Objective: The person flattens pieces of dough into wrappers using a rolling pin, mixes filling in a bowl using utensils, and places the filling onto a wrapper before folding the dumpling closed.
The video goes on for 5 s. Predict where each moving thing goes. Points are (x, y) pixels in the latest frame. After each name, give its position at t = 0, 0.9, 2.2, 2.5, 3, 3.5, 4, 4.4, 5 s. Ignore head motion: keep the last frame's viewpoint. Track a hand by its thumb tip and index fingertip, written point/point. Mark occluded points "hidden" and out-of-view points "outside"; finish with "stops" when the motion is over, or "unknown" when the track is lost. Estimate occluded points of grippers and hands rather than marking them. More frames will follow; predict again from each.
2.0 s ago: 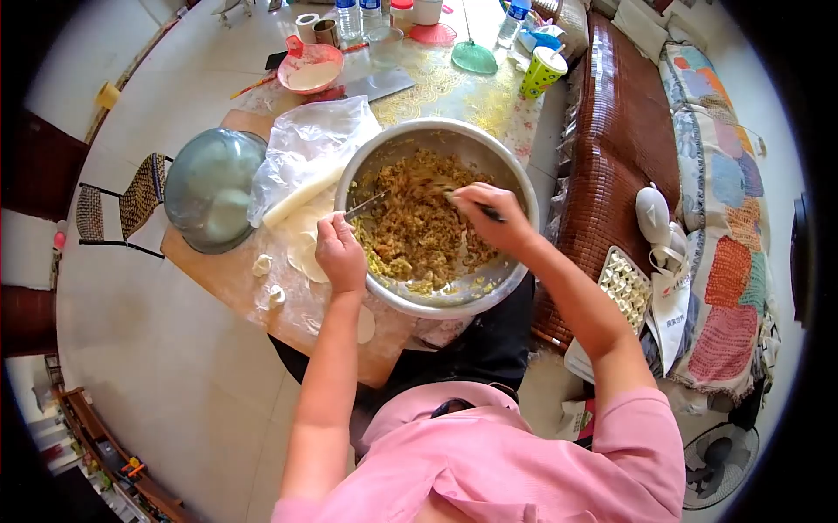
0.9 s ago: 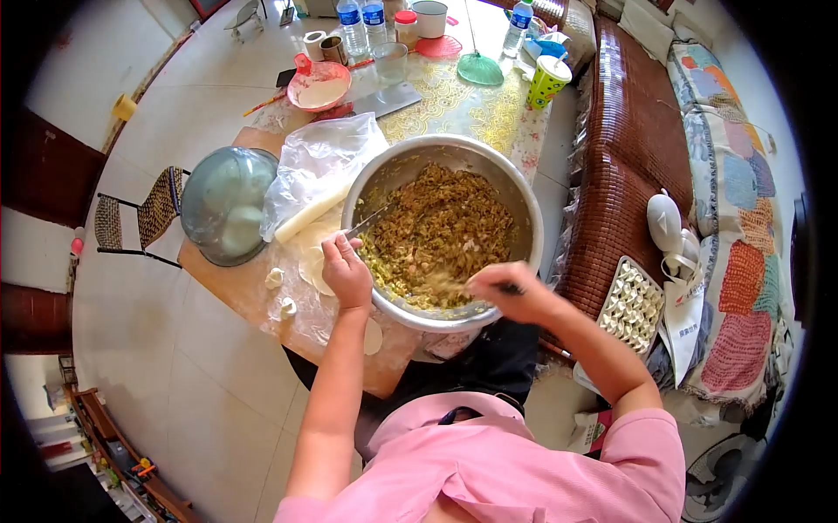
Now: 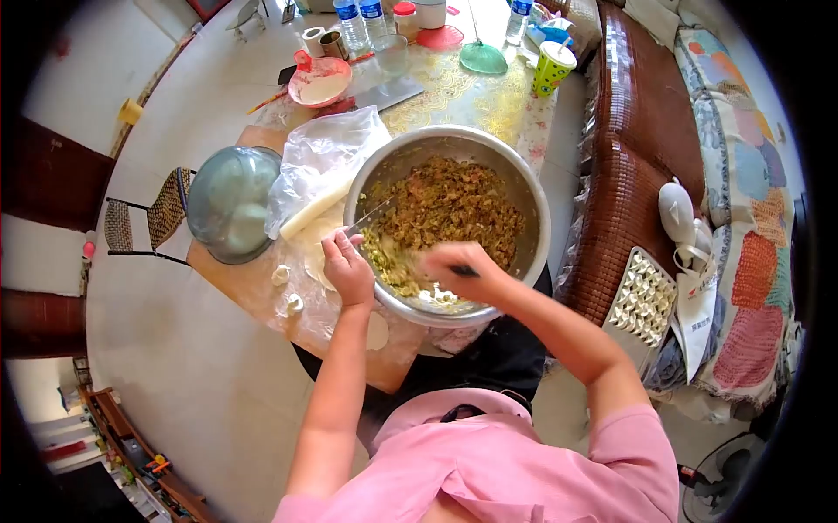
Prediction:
pair of black chopsticks: (439, 265) (495, 281) (542, 230) (511, 193) (466, 223) (479, 233) (490, 303) (471, 291) (513, 198)
flat metal filling spatula: (368, 216) (424, 307) (428, 295) (424, 288) (361, 226) (369, 222) (377, 202) (369, 196) (369, 196)
left hand: (339, 235)/(343, 231) (369, 291)/(384, 298) (393, 294)/(396, 299) (383, 293)/(392, 298) (337, 239)/(341, 241) (355, 220)/(352, 224) (358, 184)/(349, 188) (337, 280)/(333, 272) (362, 324)/(354, 323)
right hand: (433, 273)/(426, 269) (493, 289)/(486, 288) (531, 219)/(526, 228) (505, 190)/(501, 185) (454, 224)/(452, 217) (472, 230)/(471, 225) (487, 309)/(481, 306) (472, 301)/(465, 299) (501, 190)/(497, 190)

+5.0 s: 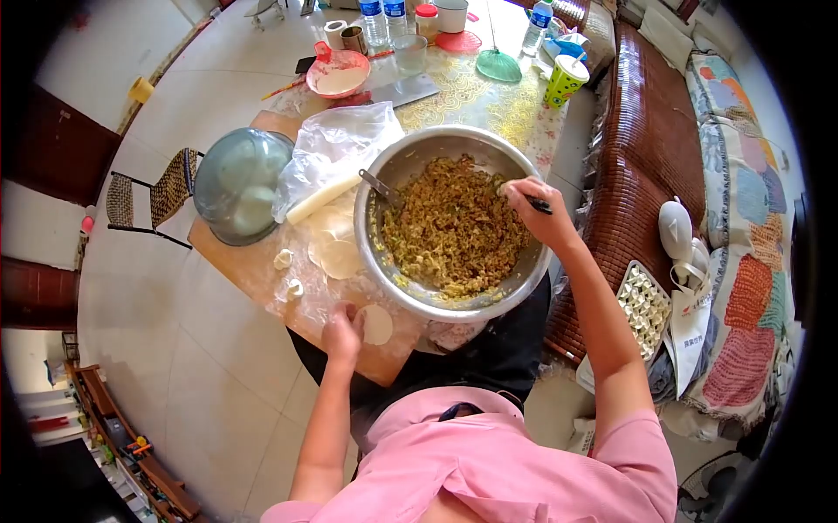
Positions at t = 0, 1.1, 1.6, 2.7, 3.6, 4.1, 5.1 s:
pair of black chopsticks: (521, 199) (454, 131) (394, 155) (394, 155) (425, 171) (404, 164) (429, 140)
flat metal filling spatula: (381, 187) (381, 187) (398, 196) (405, 279) (425, 181) (465, 213) (477, 229)
left hand: (361, 314)/(354, 313) (362, 321)/(355, 323) (367, 325)/(359, 328) (366, 325)/(361, 324) (392, 167)/(399, 152) (360, 142)/(361, 146) (413, 112)/(412, 100)
right hand: (511, 190)/(507, 190) (446, 141)/(451, 135) (392, 188)/(398, 179) (412, 308)/(410, 304) (446, 204)/(430, 190) (481, 212)/(473, 205) (489, 230)/(485, 223)

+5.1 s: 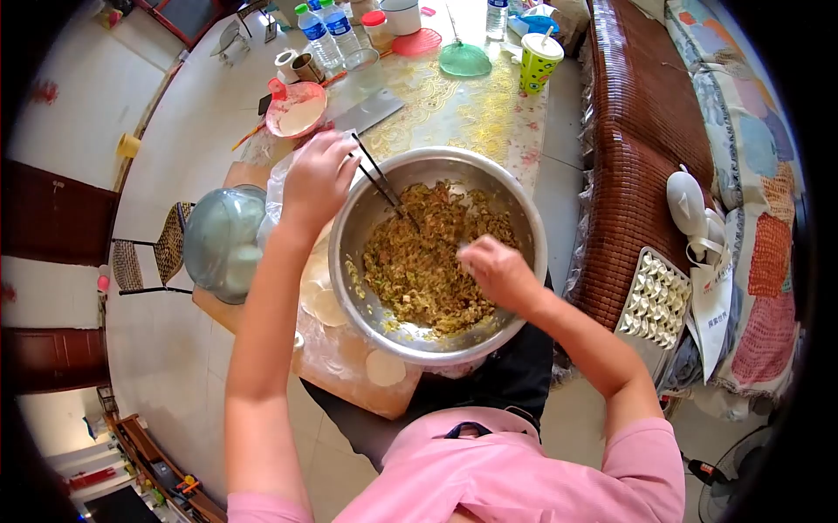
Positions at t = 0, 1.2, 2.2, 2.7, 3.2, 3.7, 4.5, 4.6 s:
flat metal filling spatula: (461, 259) (477, 223) (465, 271) (475, 302) (460, 308) (445, 313) (442, 358) (432, 376)
round dumpling wrapper: (385, 367) (387, 364) (392, 353) (404, 322) (358, 332) (393, 369) (415, 370) (413, 369)
left hand: (356, 157)/(353, 144) (375, 367)/(369, 365) (362, 345)/(381, 323) (364, 321)/(396, 295) (325, 332)/(344, 309) (372, 366)/(384, 351) (387, 362)/(406, 345) (385, 361)/(405, 344)
right hand: (470, 264)/(464, 258) (488, 229)/(483, 227) (513, 279)/(500, 271) (517, 313)/(507, 307) (478, 393)/(465, 386) (460, 321)/(452, 315) (477, 368)/(468, 361) (463, 404)/(452, 397)

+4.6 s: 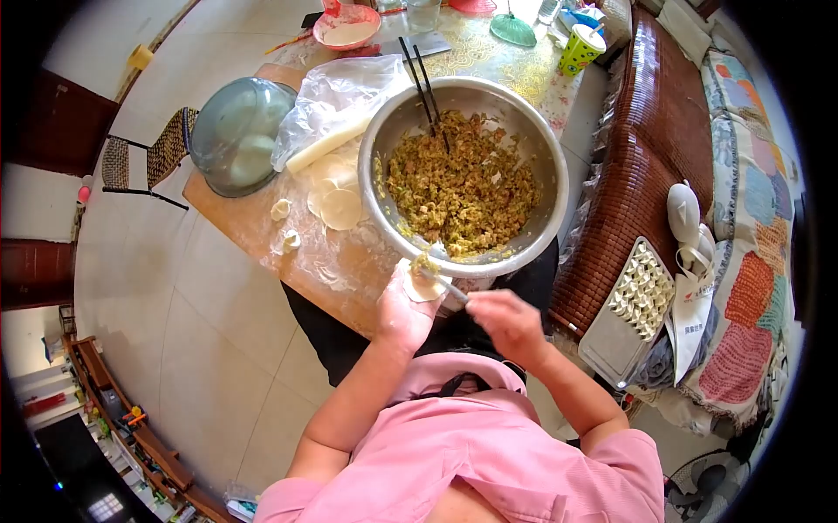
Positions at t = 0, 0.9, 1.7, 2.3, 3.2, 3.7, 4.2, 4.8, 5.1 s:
flat metal filling spatula: (448, 286) (456, 262) (460, 274) (437, 291) (456, 287) (458, 289) (478, 245) stops
round dumpling wrapper: (424, 280) (415, 275) (415, 280) (418, 282) (424, 296) (432, 295) (412, 276) (421, 271) (426, 265)
left hand: (398, 265)/(420, 252) (386, 262)/(408, 247) (393, 264)/(413, 250) (393, 265)/(413, 253) (388, 267)/(432, 275) (397, 263)/(443, 273) (391, 259)/(411, 247) (388, 261)/(412, 242) (409, 267)/(419, 243)
right hand: (480, 317)/(473, 305) (495, 280)/(487, 270) (489, 318)/(484, 308) (472, 326)/(464, 316) (509, 269)/(493, 270) (509, 270)/(492, 267) (478, 248)/(481, 239) (442, 285)/(438, 284) (431, 287)/(434, 285)

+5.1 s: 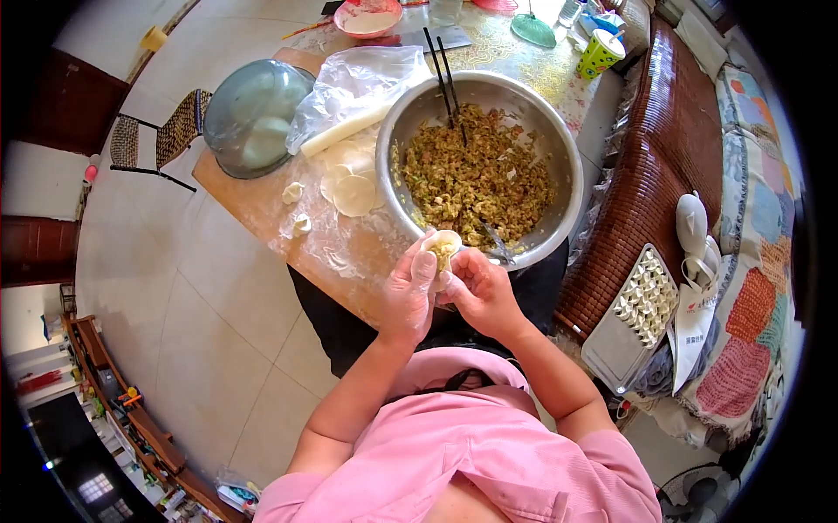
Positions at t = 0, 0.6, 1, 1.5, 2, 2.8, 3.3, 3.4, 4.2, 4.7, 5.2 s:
round dumpling wrapper: (441, 255) (442, 256) (442, 264) (460, 272) (460, 269) (462, 306) (483, 314) (482, 316) (431, 320) (407, 325) (414, 303)
left hand: (425, 255)/(435, 233) (432, 259)/(442, 242) (417, 256)/(435, 242) (483, 300)/(448, 229) (455, 275)/(451, 240) (429, 319)/(457, 267) (463, 308)/(483, 265) (462, 306)/(482, 264) (416, 294)/(443, 279) (392, 305)/(414, 290) (419, 318)/(404, 252)
right hand: (445, 277)/(448, 276) (457, 263)/(443, 254) (458, 270)/(457, 245) (477, 263)/(451, 252) (465, 276)/(446, 259) (472, 333)/(468, 286) (466, 357)/(447, 303) (465, 348)/(447, 301) (431, 297)/(416, 311) (406, 300)/(391, 306) (409, 322)/(405, 293)

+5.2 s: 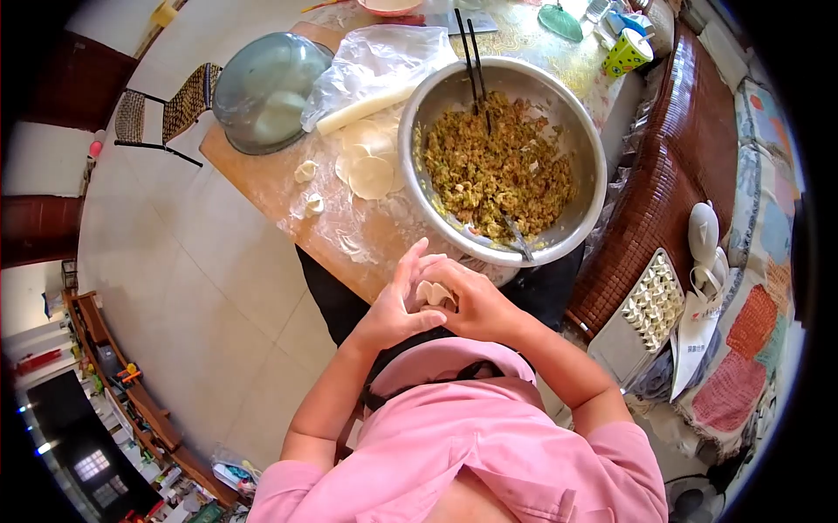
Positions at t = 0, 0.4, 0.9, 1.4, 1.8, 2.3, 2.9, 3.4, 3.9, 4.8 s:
flat metal filling spatula: (516, 238) (516, 238) (516, 235) (517, 231) (526, 214) (517, 225) (511, 248) (507, 264) (503, 266) (515, 276)
round dumpling wrapper: (433, 295) (418, 279) (284, 200) (300, 204) stops
round dumpling wrapper: (371, 178) (371, 178) (371, 178) (371, 178) (378, 188) (416, 256) (470, 268) (469, 269) (468, 272) (469, 239)
left hand: (441, 314)/(425, 241) (434, 297)/(424, 250) (290, 201)/(279, 189) (360, 177)/(358, 154) (367, 185)/(357, 184) (403, 250)/(412, 236) (451, 243)/(468, 234) (446, 243)/(468, 232) (445, 248)/(469, 241) (431, 226)/(461, 210)
right hand: (427, 315)/(425, 284) (434, 302)/(424, 261) (532, 243)/(535, 250) (531, 276)/(526, 241) (533, 217)/(529, 210) (528, 224)/(523, 220) (544, 257)/(537, 250) (543, 295)/(542, 285) (538, 300)/(537, 290) (559, 305)/(554, 293)

